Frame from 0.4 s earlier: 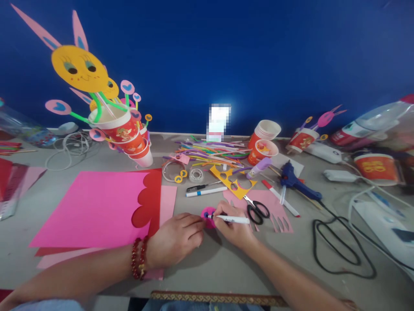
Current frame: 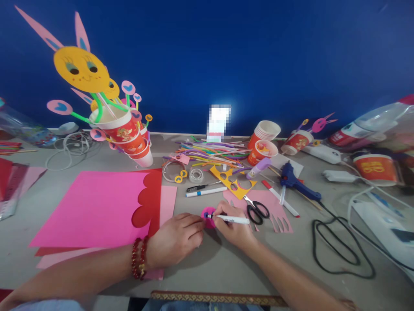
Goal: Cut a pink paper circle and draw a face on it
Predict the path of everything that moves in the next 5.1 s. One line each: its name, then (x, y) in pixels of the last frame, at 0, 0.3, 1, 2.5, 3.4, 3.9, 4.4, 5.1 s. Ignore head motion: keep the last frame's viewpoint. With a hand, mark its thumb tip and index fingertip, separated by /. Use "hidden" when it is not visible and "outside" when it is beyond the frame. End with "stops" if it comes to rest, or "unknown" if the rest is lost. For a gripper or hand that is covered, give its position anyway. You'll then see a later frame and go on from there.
white marker with black tip: (231, 219) (231, 218) (230, 219) (242, 212) (241, 219) stops
right hand: (217, 216)/(218, 221) (218, 215)/(218, 221) (217, 216)/(218, 221) (228, 209)/(228, 214) (226, 214)/(227, 221) stops

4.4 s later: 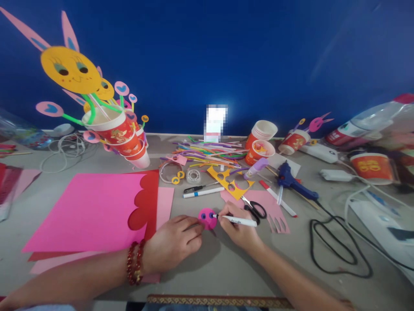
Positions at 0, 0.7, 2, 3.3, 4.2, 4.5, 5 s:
white marker with black tip: (237, 220) (237, 219) (267, 222) outside outside (214, 179) (220, 174)
left hand: (197, 246)/(202, 240) (197, 245)/(202, 239) (195, 240)/(198, 244) outside/(210, 307) outside (206, 194)/(205, 194) (217, 180)/(215, 177)
right hand: (223, 215)/(225, 222) (223, 216)/(224, 221) (249, 220)/(253, 227) outside unknown

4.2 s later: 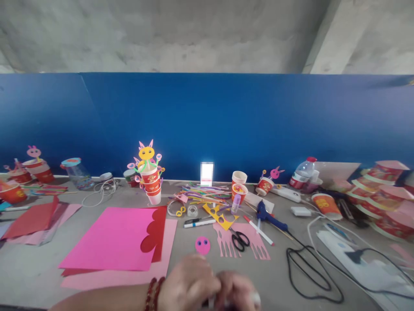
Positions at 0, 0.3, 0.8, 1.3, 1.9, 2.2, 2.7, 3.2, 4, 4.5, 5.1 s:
white marker with black tip: (254, 298) (206, 207) (215, 203) (208, 203) stops
light pink paper with fringed cutouts: (242, 235) (242, 235) (242, 235) (242, 235) (242, 235) (242, 235) (227, 234) (224, 232) (223, 226) (221, 225) (219, 219)
black-handled scissors: (238, 238) (238, 238) (238, 238) (237, 240) (236, 229) (241, 226) (244, 221) stops
left hand: (215, 307)/(215, 291) (199, 212)/(198, 214) (208, 209)/(207, 208) (208, 228)/(209, 224) (219, 259)/(223, 237) (218, 261)/(222, 238) (200, 245)/(207, 232) (198, 245)/(207, 227) (210, 277)/(219, 251) (207, 282)/(216, 255) (199, 278)/(211, 251)

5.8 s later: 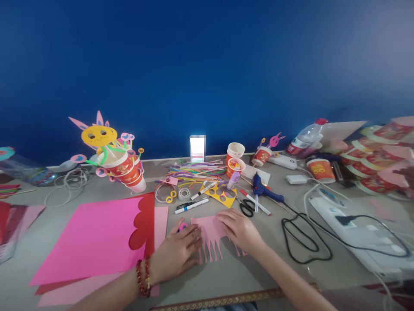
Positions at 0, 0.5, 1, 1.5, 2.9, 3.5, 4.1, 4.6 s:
thin pen with black grip: (190, 202) (190, 202) (192, 199) (203, 224) (231, 242) (235, 263) (227, 234) (229, 239)
white marker with blue band: (191, 206) (191, 206) (194, 219) (195, 210) stops
left hand: (199, 262)/(206, 242) (200, 260)/(205, 244) (183, 224)/(188, 214) (187, 229)/(188, 229) (187, 242)/(192, 231) (202, 263)/(207, 246) (199, 258)/(208, 246) (199, 260)/(207, 245)
right hand: (224, 223)/(215, 221) (198, 203)/(197, 206) (197, 201)/(195, 200) (204, 225)/(204, 224) (218, 237)/(214, 234) (225, 252)/(215, 249) (215, 234)/(215, 236) (216, 234)/(215, 237)

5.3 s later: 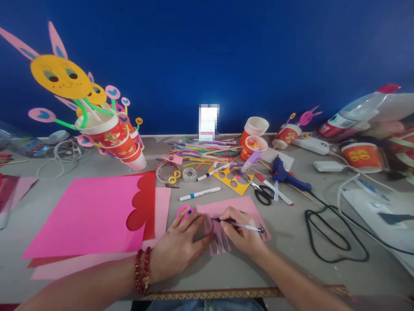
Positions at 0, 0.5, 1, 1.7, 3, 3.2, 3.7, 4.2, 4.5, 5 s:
light pink paper with fringed cutouts: (227, 214) (227, 214) (227, 214) (227, 214) (227, 214) (227, 214) (227, 214) (227, 214) (235, 217) (251, 255)
thin pen with black grip: (238, 225) (237, 225) (237, 224) (256, 239) (272, 243) (282, 241) (326, 234) (337, 234) (345, 234) (363, 234)
yellow sheet with round holes: (234, 180) (234, 180) (234, 180) (234, 180) (234, 180) (234, 180) (234, 180) (243, 185) (251, 187) (251, 187)
left hand: (204, 248)/(216, 235) (205, 248)/(216, 235) (205, 248)/(216, 235) (205, 252)/(215, 235) (193, 188)/(197, 172) (204, 183)/(206, 171) (225, 184)/(230, 180) (225, 181)/(233, 182) (238, 229)/(240, 206) (240, 302)/(249, 252)
right hand: (226, 221)/(224, 226) (225, 221)/(224, 225) (225, 221)/(224, 226) (241, 225)/(232, 211) (252, 224)/(244, 224) (261, 222)/(254, 222) (305, 207)/(291, 203) unknown

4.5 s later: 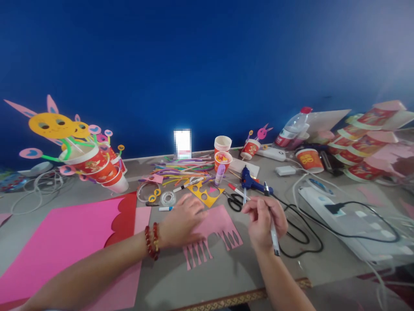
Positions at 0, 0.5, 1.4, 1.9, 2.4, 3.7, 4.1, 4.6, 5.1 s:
light pink paper with fringed cutouts: (211, 226) (226, 262) (208, 228) (199, 233) stops
thin pen with black grip: (272, 221) (283, 219) (273, 216) (271, 217) (267, 217) (259, 218) (239, 213) (217, 227) (199, 225)
small yellow paper piece: hidden hidden hidden hidden hidden hidden hidden (191, 226) (183, 230)
left hand: (208, 236)/(211, 214) (212, 310)/(220, 258) (214, 239)/(211, 212) (208, 221)/(202, 197) (190, 191)/(191, 190) (190, 190)/(191, 191) (188, 191)/(190, 192) (185, 224)/(185, 225) (171, 234)/(175, 233)
right hand: (260, 200)/(251, 200) (274, 198)/(266, 199) (263, 196)/(256, 200) (258, 197)/(253, 198) (254, 197)/(248, 198) (242, 196)/(237, 198) (225, 201)/(222, 205) (200, 229)/(198, 216) (186, 223)/(185, 222)

